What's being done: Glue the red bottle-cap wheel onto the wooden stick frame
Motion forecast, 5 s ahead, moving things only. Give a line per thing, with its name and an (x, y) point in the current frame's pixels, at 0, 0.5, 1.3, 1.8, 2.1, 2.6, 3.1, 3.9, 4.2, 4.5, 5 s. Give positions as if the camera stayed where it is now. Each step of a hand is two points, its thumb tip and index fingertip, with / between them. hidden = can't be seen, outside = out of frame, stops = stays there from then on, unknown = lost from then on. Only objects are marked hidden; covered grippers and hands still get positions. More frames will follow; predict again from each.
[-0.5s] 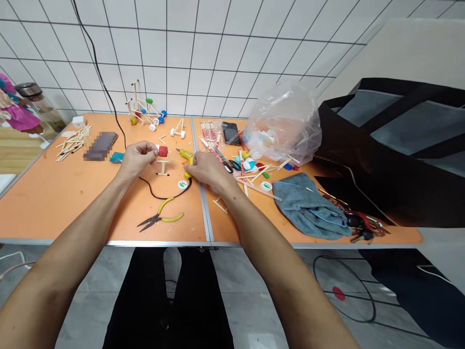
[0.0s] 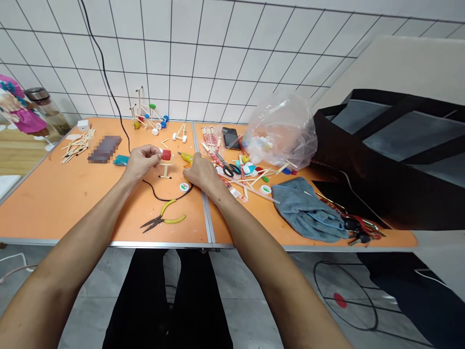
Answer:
yellow hot glue gun: (189, 160) (191, 154) (196, 138) (206, 134) (201, 133) (195, 139) (197, 136) (198, 141) (194, 145) stops
right hand: (189, 170)/(192, 161) (197, 159)/(197, 153) (188, 139)/(195, 146) (199, 124)/(196, 142) (194, 133)/(194, 145) (186, 140)/(188, 152) (190, 139)/(190, 148) (191, 143)/(195, 157) (188, 148)/(192, 161) stops

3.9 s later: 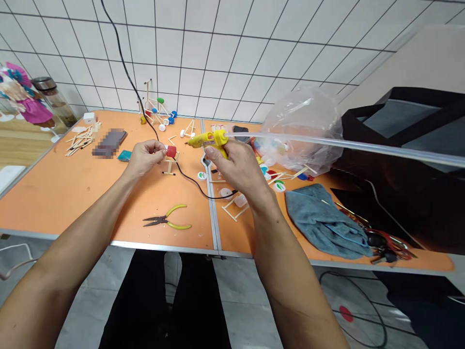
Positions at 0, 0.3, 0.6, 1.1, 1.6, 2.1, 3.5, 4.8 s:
yellow hot glue gun: (210, 140) (205, 143) (203, 145) (203, 145) (202, 145) (202, 145) (203, 145) (205, 143)
right hand: (201, 141)/(203, 156) (198, 146)/(200, 160) (194, 147)/(197, 160) (194, 148)/(199, 161) (193, 148)/(200, 162) (192, 147)/(200, 161) (193, 147)/(201, 163) (197, 144)/(201, 161)

